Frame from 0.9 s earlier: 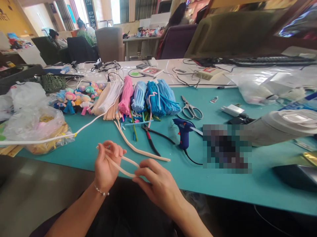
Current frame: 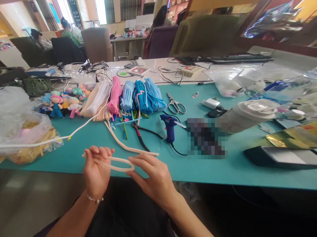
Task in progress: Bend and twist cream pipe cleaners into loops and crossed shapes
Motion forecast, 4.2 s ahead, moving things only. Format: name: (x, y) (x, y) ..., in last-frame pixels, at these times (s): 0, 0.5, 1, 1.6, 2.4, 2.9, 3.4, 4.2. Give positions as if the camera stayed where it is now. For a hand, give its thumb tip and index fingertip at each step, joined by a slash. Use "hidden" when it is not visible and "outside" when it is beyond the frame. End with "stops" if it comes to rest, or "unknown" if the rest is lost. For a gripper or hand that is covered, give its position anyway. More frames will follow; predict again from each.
cream pipe cleaner: (120, 165) (118, 161) (116, 161) (113, 160) (112, 160) (113, 159) (112, 161) (99, 148)
left hand: (87, 148)/(96, 153) (87, 147)/(99, 151) (86, 147)/(98, 151) (88, 148)/(100, 150) (90, 150)/(96, 146) (99, 147)/(109, 148) (97, 149)/(107, 149) (100, 142)/(99, 137)
right hand: (129, 167)/(128, 160) (131, 161)/(128, 156) (128, 162)/(125, 156) (130, 160)/(126, 157) (131, 160)/(126, 160) (132, 158)/(129, 156) (133, 159)/(131, 162) (135, 154)/(130, 149)

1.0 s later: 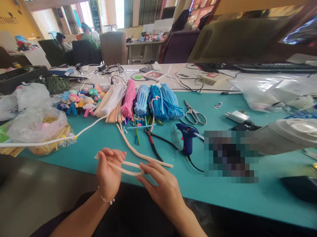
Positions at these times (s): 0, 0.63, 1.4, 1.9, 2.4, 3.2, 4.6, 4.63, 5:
cream pipe cleaner: (129, 169) (125, 167) (125, 167) (125, 166) (125, 168) (111, 152) (104, 132) stops
cream pipe cleaner: (138, 155) (138, 155) (138, 155) (138, 155) (138, 155) (138, 155) (135, 159) (135, 158) (140, 147)
cream pipe cleaner: (137, 155) (137, 155) (137, 155) (137, 155) (137, 155) (137, 155) (156, 159) (159, 159) (165, 167)
left hand: (100, 149)/(111, 155) (102, 150)/(113, 154) (104, 153)/(110, 150) (112, 151)/(122, 153) (111, 153)/(120, 154) (111, 146)/(110, 140) (138, 155)/(133, 156) (136, 153)/(132, 154) (137, 155)/(145, 158)
right hand: (140, 171)/(137, 164) (143, 170)/(138, 165) (144, 169)/(138, 169) (145, 168)/(142, 164) (147, 169)/(143, 172) (147, 163)/(142, 157) (165, 162)/(162, 167) (167, 162)/(164, 167) (171, 168)/(168, 173)

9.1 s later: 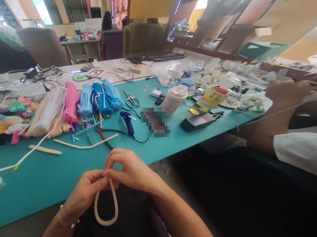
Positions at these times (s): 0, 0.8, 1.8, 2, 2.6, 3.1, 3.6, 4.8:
cream pipe cleaner: (106, 223) (119, 223) (98, 172) (102, 180) (103, 199) (93, 230) (105, 215) (104, 154)
left hand: (109, 176)/(114, 178) (112, 175)/(113, 172) (69, 147)/(73, 145) (85, 155)/(85, 154) (85, 157)/(90, 157) (100, 167)/(99, 183) (102, 166)/(100, 171) (66, 151)/(66, 150)
right hand: (102, 172)/(108, 176) (100, 168)/(103, 173) (96, 154)/(97, 162) (90, 162)/(94, 164) (89, 163)/(96, 173) (92, 165)/(98, 171) (95, 159)/(98, 167) (98, 150)/(103, 154)

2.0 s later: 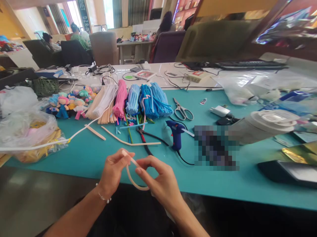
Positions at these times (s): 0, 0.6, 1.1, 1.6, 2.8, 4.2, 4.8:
cream pipe cleaner: (145, 188) (143, 208) (133, 235) (144, 227) (148, 161) (147, 207) (149, 197)
left hand: (131, 154)/(130, 153) (132, 157)/(133, 158) (145, 174)/(140, 189) (145, 173)/(141, 177) (114, 143)/(114, 143) (132, 161)/(134, 163) (134, 168)/(135, 166)
right hand: (136, 164)/(137, 167) (133, 165)/(137, 177) (139, 169)/(142, 177) (142, 164)/(142, 173) (146, 156)/(145, 161) (134, 166)/(132, 181) (134, 170)/(138, 190)

